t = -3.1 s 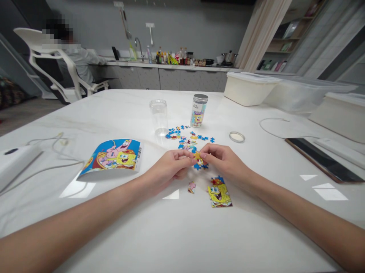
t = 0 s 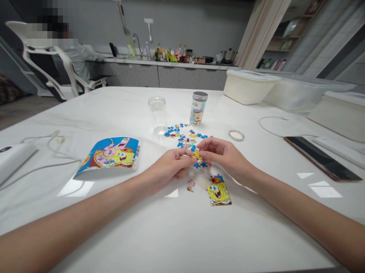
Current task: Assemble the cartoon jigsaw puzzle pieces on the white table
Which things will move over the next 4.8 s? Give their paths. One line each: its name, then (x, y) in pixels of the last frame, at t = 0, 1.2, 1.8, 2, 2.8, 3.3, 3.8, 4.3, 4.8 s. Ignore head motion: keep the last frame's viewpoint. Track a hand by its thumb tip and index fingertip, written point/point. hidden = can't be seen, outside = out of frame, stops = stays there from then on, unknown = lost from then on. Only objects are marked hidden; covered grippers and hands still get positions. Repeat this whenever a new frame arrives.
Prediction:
yellow puzzle piece: (197, 155) (198, 170) (201, 161) (213, 158) (222, 163) stops
pink and yellow puzzle piece: hidden hidden hidden hidden hidden (212, 145) (203, 170) (202, 170) (201, 166)
left hand: (203, 162)/(193, 162) (204, 162)/(194, 165) (198, 162)/(193, 163) (195, 175)/(193, 176) (194, 178)/(192, 178) (191, 172)/(189, 173) (197, 169)/(198, 167) (199, 166)/(197, 173) (199, 164)/(195, 171)
right hand: (197, 153)/(197, 150) (199, 172)/(193, 157) (202, 162)/(198, 153) (212, 157)/(208, 148) (217, 142)/(215, 142) (211, 148)/(212, 147) (203, 170)/(205, 164) (202, 169)/(202, 163) (205, 174)/(202, 162)

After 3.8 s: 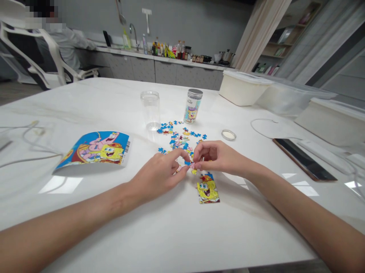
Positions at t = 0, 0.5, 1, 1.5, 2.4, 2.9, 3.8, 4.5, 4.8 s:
pink and yellow puzzle piece: (194, 168) (193, 168) (193, 165) (195, 173) (199, 177) stops
left hand: (188, 167)/(189, 165) (190, 164)/(188, 171) (190, 162)/(186, 169) (190, 171)/(188, 173) (190, 195)/(194, 197) (189, 196)/(193, 198) (189, 195)/(193, 198) (189, 194)/(193, 194) (187, 195)/(195, 193)
right hand: (193, 169)/(196, 162) (193, 167)/(193, 161) (196, 172)/(193, 160) (198, 177)/(194, 169) (197, 175)/(196, 175) (198, 177)/(197, 178) (198, 177)/(198, 177) (200, 138)/(200, 152) (211, 131)/(209, 138)

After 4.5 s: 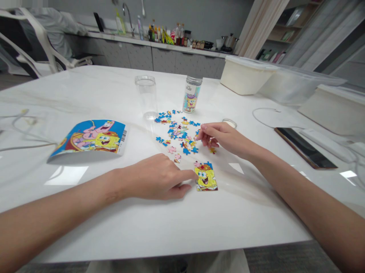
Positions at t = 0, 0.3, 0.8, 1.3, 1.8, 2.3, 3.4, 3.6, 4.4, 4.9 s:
pink and yellow puzzle piece: (197, 165) (197, 165) (197, 165) (193, 170) (191, 172) stops
assembled SpongeBob puzzle section: (206, 177) (206, 177) (206, 177) (202, 184) stops
blue puzzle piece: hidden hidden hidden (204, 126) (204, 126) (204, 126) (204, 126) (204, 126) (206, 133) (205, 133)
right hand: (199, 126)/(199, 141) (211, 119)/(208, 128) (208, 125)/(207, 132) (215, 122)/(210, 130) (212, 130)/(209, 132) (201, 137)/(197, 137) (218, 131)/(205, 125) (211, 131)/(201, 128) (212, 134)/(204, 132) (213, 134)/(203, 132)

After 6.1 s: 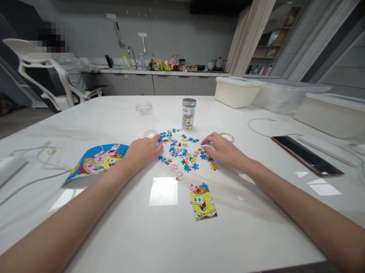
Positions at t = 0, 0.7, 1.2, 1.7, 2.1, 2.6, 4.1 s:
left hand: (159, 143)/(157, 138) (163, 146)/(159, 149) (172, 148)/(165, 155) (165, 143)/(163, 140) (164, 145)/(168, 140) (165, 145)/(162, 138) (169, 146)/(159, 139)
right hand: (207, 148)/(202, 146) (206, 148)/(202, 147) (205, 148)/(200, 147) (202, 151)/(196, 152) (202, 151)/(197, 152) (202, 151)/(197, 152) (215, 136)/(206, 138)

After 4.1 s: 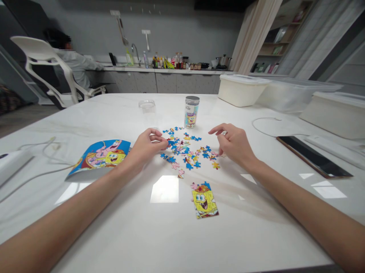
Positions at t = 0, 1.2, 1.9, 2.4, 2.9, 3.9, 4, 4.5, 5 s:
left hand: (171, 144)/(162, 136) (170, 146)/(164, 139) (160, 149)/(158, 140) (166, 148)/(166, 140) (171, 148)/(169, 137) (175, 152)/(169, 142) (174, 153)/(169, 142) (165, 143)/(168, 137) (177, 149)/(180, 143)
right hand: (218, 135)/(208, 136) (203, 146)/(197, 149) (208, 143)/(204, 148) (209, 143)/(205, 145) (209, 143)/(204, 145) (207, 145)/(203, 146) stops

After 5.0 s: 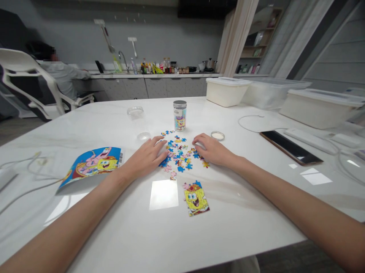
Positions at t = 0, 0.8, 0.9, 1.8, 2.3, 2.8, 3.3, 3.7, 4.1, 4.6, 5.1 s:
blue puzzle piece: hidden hidden hidden hidden (199, 148) (206, 148) (209, 150) (209, 150) (209, 151) (210, 149) (194, 176)
left hand: (168, 152)/(171, 146) (163, 150)/(167, 150) (163, 150)/(167, 150) (171, 160)/(175, 158) (163, 152)/(165, 153) (164, 152)/(166, 152) (164, 152)/(166, 152) (162, 150)/(163, 150) (160, 148)/(159, 150) (161, 150)/(161, 150) (183, 190)/(189, 189)
right hand: (196, 146)/(192, 146) (195, 148)/(191, 147) (194, 148)/(191, 147) (200, 144)/(193, 146) (201, 152)/(198, 148) (212, 154)/(204, 150) (214, 149)/(212, 152) (213, 150)/(207, 149) (212, 150)/(208, 151) (210, 152)/(209, 150) (193, 176)/(188, 177)

